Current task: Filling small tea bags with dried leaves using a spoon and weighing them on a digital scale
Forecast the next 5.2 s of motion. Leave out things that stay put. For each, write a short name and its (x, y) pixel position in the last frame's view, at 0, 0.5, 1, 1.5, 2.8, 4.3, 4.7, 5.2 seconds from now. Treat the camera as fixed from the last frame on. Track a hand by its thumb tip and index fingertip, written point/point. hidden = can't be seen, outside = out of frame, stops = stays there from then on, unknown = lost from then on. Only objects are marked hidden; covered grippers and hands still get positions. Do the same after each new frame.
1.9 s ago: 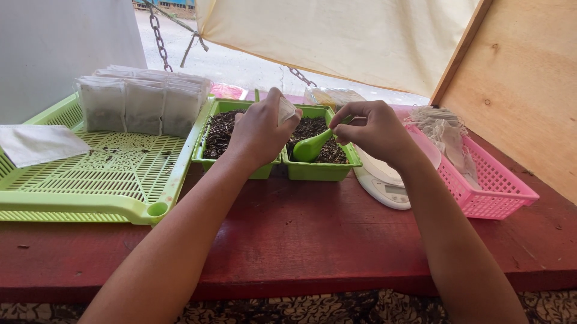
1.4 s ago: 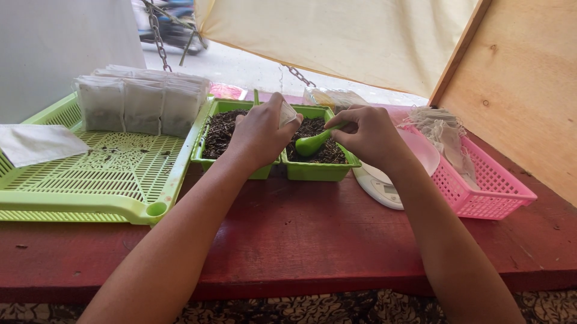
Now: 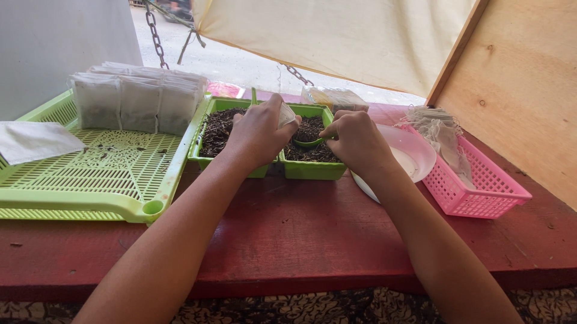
green plastic spoon: (316, 141) (318, 130) (328, 118) (328, 114) (320, 121) (341, 109) (319, 143) (313, 148)
small white tea bag: (286, 116) (286, 118) (288, 120) (289, 122) (296, 127) (293, 113) (290, 120) (309, 114)
left hand: (293, 122)/(284, 114) (292, 123)/(285, 114) (294, 127)/(286, 116) (294, 131)/(287, 118) (313, 140)/(294, 120) (298, 107)/(308, 105) (294, 104)/(311, 109) (309, 100)/(311, 89)
right hand: (327, 141)/(320, 136) (329, 133)/(324, 127) (349, 119)/(344, 108) (355, 116)/(353, 100) (337, 120)/(336, 108) (363, 105)/(364, 100) (337, 132)/(338, 128) (315, 132)/(318, 123)

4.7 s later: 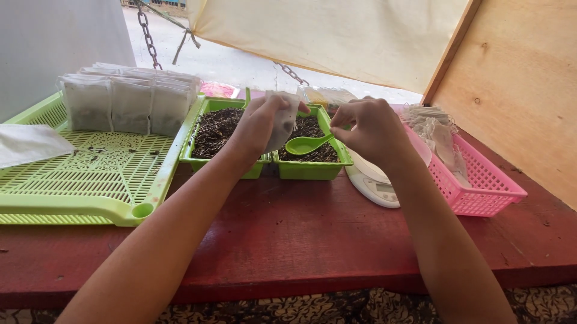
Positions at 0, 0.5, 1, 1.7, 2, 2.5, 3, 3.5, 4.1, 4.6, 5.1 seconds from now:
small white tea bag: (282, 120) (301, 114) (314, 90) (309, 85) (314, 87) (316, 93) (314, 90) (319, 92) (322, 97) (320, 93) (317, 91)
left hand: (286, 104)/(303, 108) (300, 99)/(302, 89) (313, 113)/(307, 104) (307, 113)/(301, 104) (303, 111)/(301, 105) (307, 118)/(301, 106) (303, 113)/(297, 104) (306, 112)/(304, 107) stops
right hand: (330, 131)/(331, 128) (307, 132)/(310, 123) (312, 114)/(322, 98) (317, 117)/(320, 107) (316, 113)/(316, 105) (316, 117)/(311, 108) (311, 119)/(312, 102) (324, 110)/(320, 98) (321, 102)/(316, 101) (309, 115)/(310, 105) (316, 109)/(314, 102)

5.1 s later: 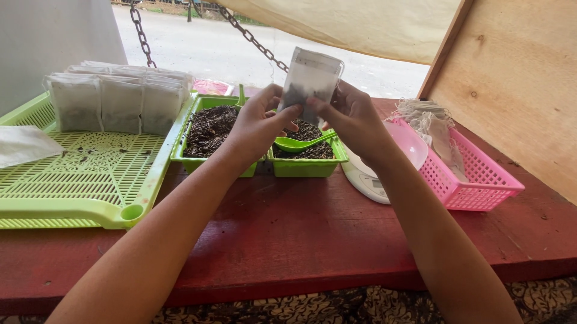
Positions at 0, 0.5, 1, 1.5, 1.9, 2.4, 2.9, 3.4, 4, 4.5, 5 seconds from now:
small white tea bag: (311, 85) (311, 86) (304, 87) (306, 87) (296, 86) (306, 87) (309, 94) (311, 96) (300, 101) (298, 107) (298, 110)
right hand: (310, 104)/(309, 96) (301, 115)/(303, 99) (296, 123)/(301, 96) (296, 123)/(298, 92) (301, 116)/(305, 96) (304, 109)/(307, 99) (301, 103)/(303, 94) (305, 106)/(307, 93) (301, 108)/(306, 103) (297, 111)/(300, 104) (304, 104)/(307, 107)

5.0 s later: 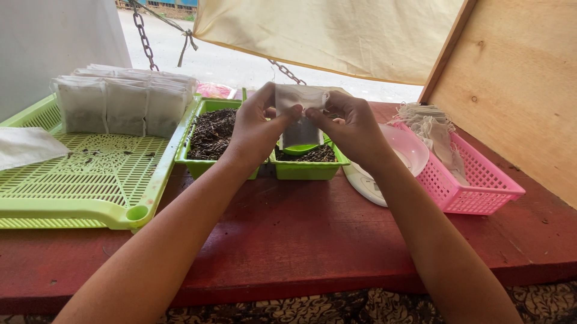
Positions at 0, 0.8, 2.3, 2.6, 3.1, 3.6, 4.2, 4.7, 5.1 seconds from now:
small white tea bag: (300, 114) (307, 109) (305, 114) (304, 112) (309, 100) (304, 99) (308, 99) (316, 84) (326, 88)
left hand: (302, 108)/(296, 99) (299, 108)/(295, 105) (303, 107)/(292, 102) (301, 105)/(294, 101) (309, 104)/(303, 103) (306, 108)/(301, 104) (310, 109)/(302, 104) (315, 112)/(303, 107) (323, 114)/(307, 120)
right hand: (306, 108)/(309, 111) (311, 104)/(313, 105) (310, 108)/(311, 109) (303, 107)/(301, 108) (311, 106)/(315, 100) (313, 101)/(318, 103) (307, 96)/(313, 103) (321, 93)/(336, 111) (335, 102)/(341, 112)

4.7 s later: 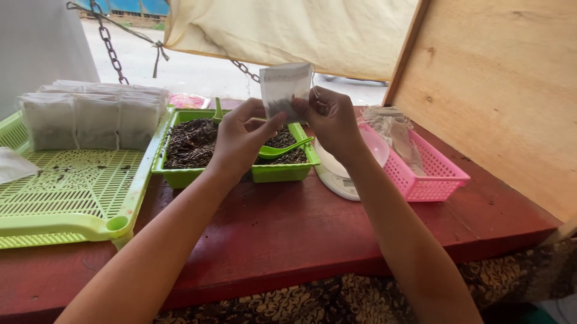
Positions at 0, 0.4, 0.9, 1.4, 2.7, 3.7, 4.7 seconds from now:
small white tea bag: (286, 92) (295, 95) (370, 103) (372, 119) (354, 145) stops
left hand: (287, 117)/(276, 113) (294, 118)/(280, 125) (354, 113)/(348, 100) (362, 128)/(356, 107) (341, 118)/(332, 119) (341, 116)/(322, 130) (340, 115)/(323, 130)
right hand: (291, 100)/(306, 115) (304, 107)/(311, 116) (365, 102)/(375, 104) (380, 125)/(378, 122) (403, 115)/(399, 134) (410, 113)/(404, 147) (415, 115)/(410, 149)

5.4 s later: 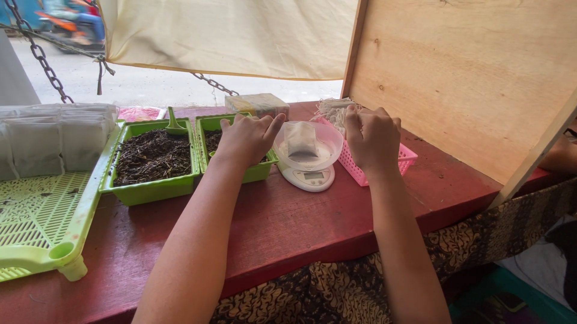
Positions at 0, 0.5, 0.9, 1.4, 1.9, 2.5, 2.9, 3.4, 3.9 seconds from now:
small white tea bag: (301, 141) (301, 141) (301, 141) (301, 141) (301, 141) (304, 143) (306, 124) (300, 102) (198, 101)
left hand: (283, 115)/(271, 130) (283, 115)/(270, 131) (283, 115)/(271, 131) (283, 114)/(271, 132) (308, 110)/(299, 124) (313, 125)/(297, 144) (306, 118)/(300, 127) (294, 110)/(283, 105) (177, 99)/(177, 92)
right hand: (349, 109)/(350, 140) (346, 113)/(346, 141) (343, 113)/(346, 143) (343, 115)/(346, 144) (318, 122)/(323, 130) (307, 134)/(316, 154) (319, 126)/(314, 122) (313, 111)/(313, 107) (219, 109)/(206, 104)

